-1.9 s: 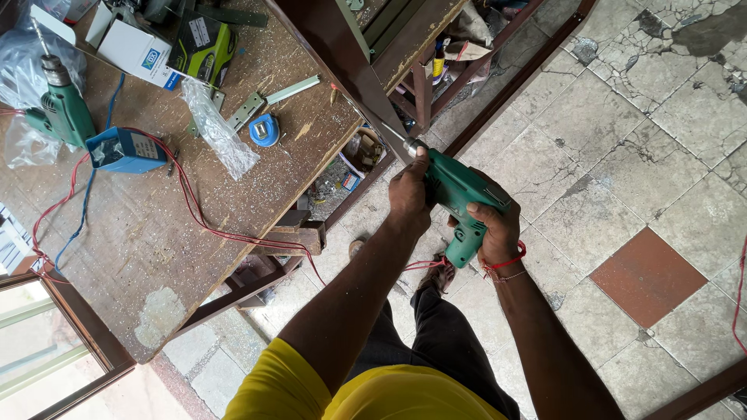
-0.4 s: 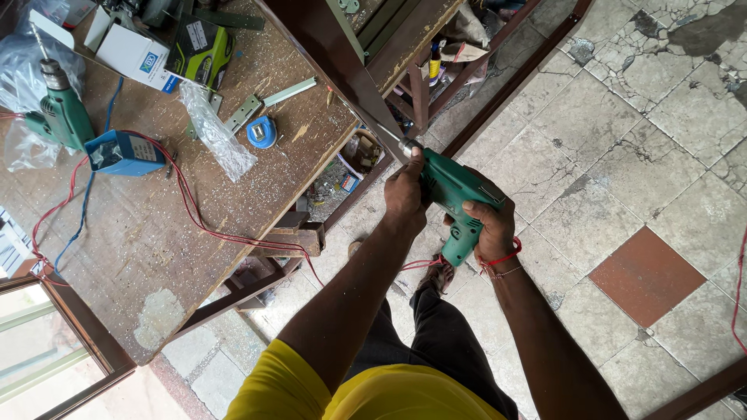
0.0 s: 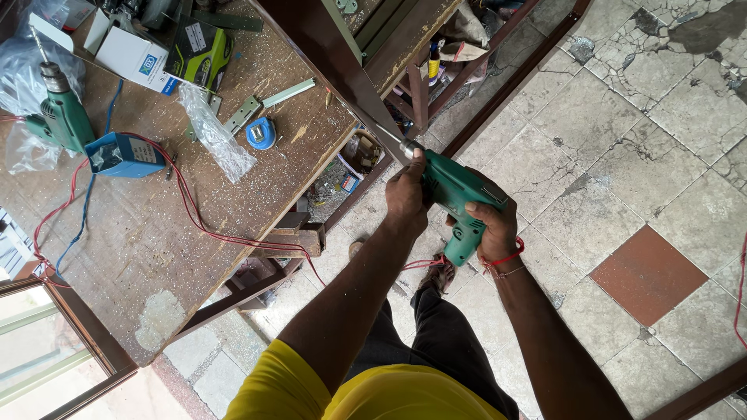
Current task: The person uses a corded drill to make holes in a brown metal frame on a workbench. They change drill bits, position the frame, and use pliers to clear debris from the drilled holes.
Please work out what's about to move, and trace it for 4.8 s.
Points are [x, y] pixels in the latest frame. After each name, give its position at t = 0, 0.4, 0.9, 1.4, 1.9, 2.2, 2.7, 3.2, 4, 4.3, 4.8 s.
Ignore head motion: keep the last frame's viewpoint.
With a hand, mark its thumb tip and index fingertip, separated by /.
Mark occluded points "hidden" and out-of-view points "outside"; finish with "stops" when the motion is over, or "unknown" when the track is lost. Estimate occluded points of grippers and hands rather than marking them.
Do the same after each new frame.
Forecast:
left hand: [418, 152]/[431, 164] [415, 151]/[429, 162] [415, 155]/[430, 166] [413, 155]/[430, 162] [421, 163]/[434, 169] [419, 155]/[433, 165] [411, 152]/[428, 158] [411, 155]/[429, 158] [425, 163]/[435, 174] [433, 158]/[446, 172] [429, 158]/[444, 173]
right hand: [469, 205]/[461, 180] [467, 206]/[461, 180] [467, 210]/[463, 177] [464, 212]/[464, 174] [474, 220]/[471, 185] [470, 212]/[468, 175] [463, 210]/[465, 172] [459, 215]/[463, 175] [480, 210]/[469, 187] [480, 209]/[471, 182] [474, 210]/[470, 175]

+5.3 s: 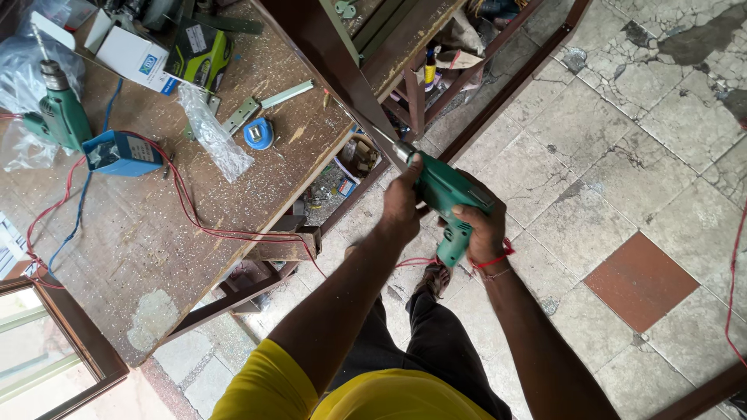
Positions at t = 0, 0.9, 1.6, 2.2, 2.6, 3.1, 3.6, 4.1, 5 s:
green corded drill: [449, 195] [457, 194] [454, 195] [451, 195] [441, 241] [331, 274] [43, 301] [158, 249] outside
steel twist drill bit: [384, 135] [386, 135] [385, 134] [386, 135] [369, 179] [238, 211] [84, 196] [206, 190] hidden
left hand: [416, 158]/[431, 172] [422, 156]/[435, 172] [422, 154]/[434, 173] [422, 156]/[432, 174] [411, 184]/[424, 198] [305, 218]/[315, 225] [101, 291]/[64, 270] [200, 257]/[186, 229] outside
right hand: [457, 209]/[454, 175] [468, 206]/[461, 176] [463, 207]/[461, 175] [462, 210]/[459, 178] [454, 270]/[459, 223] [348, 307]/[345, 244] [231, 287]/[215, 244] [347, 269]/[348, 241] [420, 321]/[436, 297]

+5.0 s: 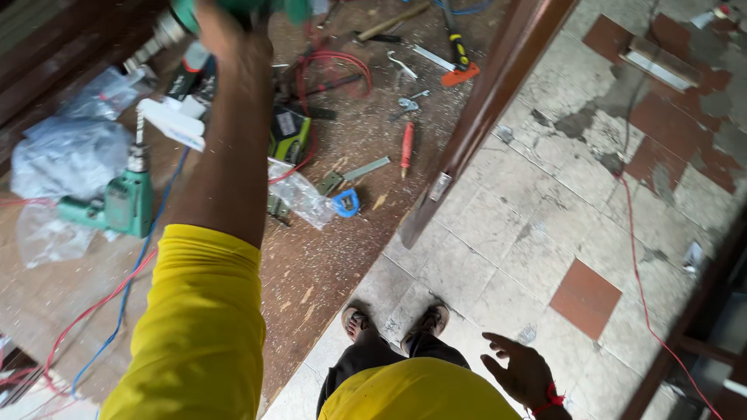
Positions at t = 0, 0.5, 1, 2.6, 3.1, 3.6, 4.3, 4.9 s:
green corded drill: [222, 12] [333, 68] hidden [327, 87] stops
left hand: outside [349, 51]/[324, 33] unknown
right hand: [482, 359]/[485, 335] [509, 396]/[513, 376] [559, 393]/[559, 366] [443, 90]/[447, 89] [444, 88]/[450, 87] unknown

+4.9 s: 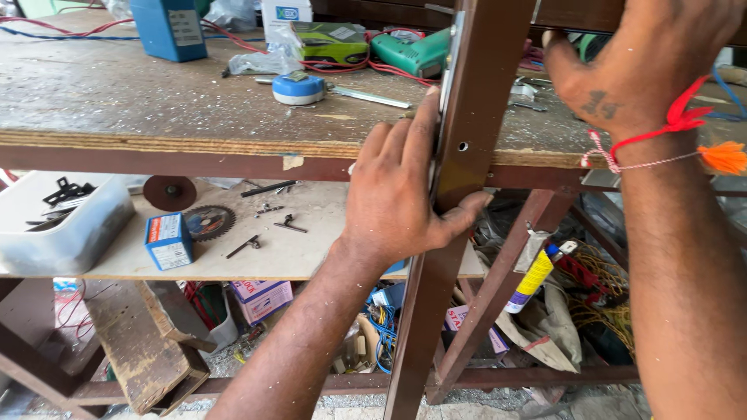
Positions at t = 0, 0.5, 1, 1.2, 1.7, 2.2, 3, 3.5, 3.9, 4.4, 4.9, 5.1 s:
green corded drill: hidden hidden outside outside outside [201, 56] outside outside outside outside outside outside
left hand: [481, 196]/[424, 90] [474, 206]/[416, 106] [334, 260]/[330, 227] [192, 229]/[187, 223] [180, 55]/[179, 45] [238, 87]/[244, 69] [47, 109]/[60, 98] outside outside outside outside outside

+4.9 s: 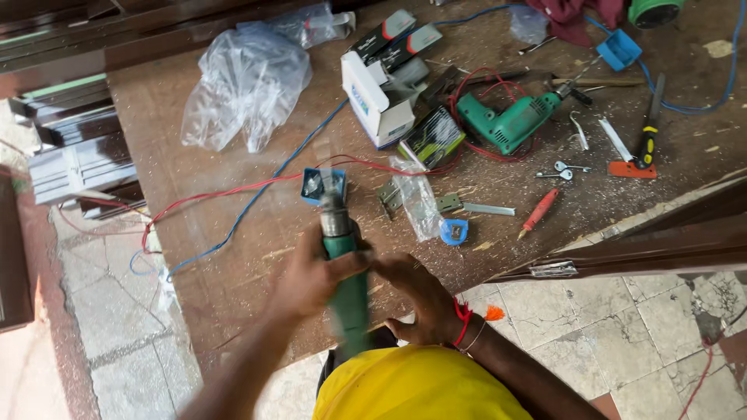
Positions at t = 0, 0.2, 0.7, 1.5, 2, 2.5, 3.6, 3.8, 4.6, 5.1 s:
green corded drill: [514, 124] [514, 124] [509, 122] [426, 200] [355, 277] [392, 279] [332, 343] [326, 352] [329, 349] [342, 335]
green corded drill: [345, 274] [192, 169] [238, 118] [247, 127] stops
small clear plastic bag: [417, 201] [417, 201] [417, 201] [417, 201] [417, 201] [417, 201] [417, 201] [380, 227] hidden hidden
steel twist drill bit: [586, 69] [587, 68] [590, 67] [365, 69] [267, 167] [324, 157] [277, 214] stops
left hand: [366, 254]/[349, 231] [246, 199]/[246, 171] [290, 125]/[281, 96] [376, 151]/[420, 145] [329, 208]/[329, 221] [342, 174]/[356, 185] [313, 325]/[338, 295] [311, 341]/[333, 305] [334, 340]/[337, 302] [365, 336]/[361, 305]
right hand: [389, 313]/[382, 263] [420, 255]/[419, 216] [504, 97]/[540, 101] [463, 253]/[475, 181] [411, 288]/[394, 251] [434, 287]/[429, 261] [395, 245]/[385, 222] [381, 219]/[386, 215] [392, 210]/[392, 205] [386, 219]/[386, 210]

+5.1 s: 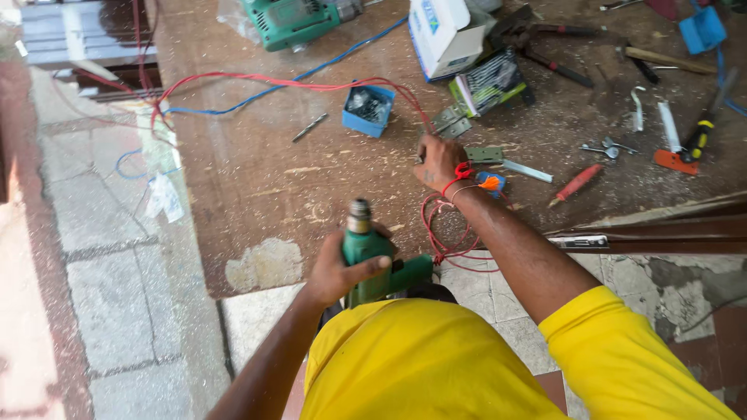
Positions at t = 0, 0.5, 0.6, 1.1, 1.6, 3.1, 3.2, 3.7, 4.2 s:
green corded drill: [368, 259] [383, 238] [385, 238] [389, 233] [415, 217] [440, 234] [475, 229] [544, 279] [535, 281]
dark metal driver bit: [421, 153] [412, 190] [415, 190] [396, 164] [372, 87] [403, 131] [433, 138] [573, 168] [557, 174]
left hand: [388, 265]/[385, 236] [401, 261]/[398, 230] [402, 260]/[398, 229] [411, 236]/[411, 217] [419, 178]/[421, 158] [428, 154]/[426, 164] [421, 122]/[421, 133] [356, 102]/[355, 96] [346, 111]/[344, 99]
right hand: [414, 160]/[416, 151] [422, 185]/[414, 180] [424, 183]/[419, 178] [431, 212]/[421, 164] [438, 238]/[449, 191] [434, 272]/[467, 209] [460, 275]/[508, 212] [513, 321]/[583, 271] [508, 324]/[570, 270]

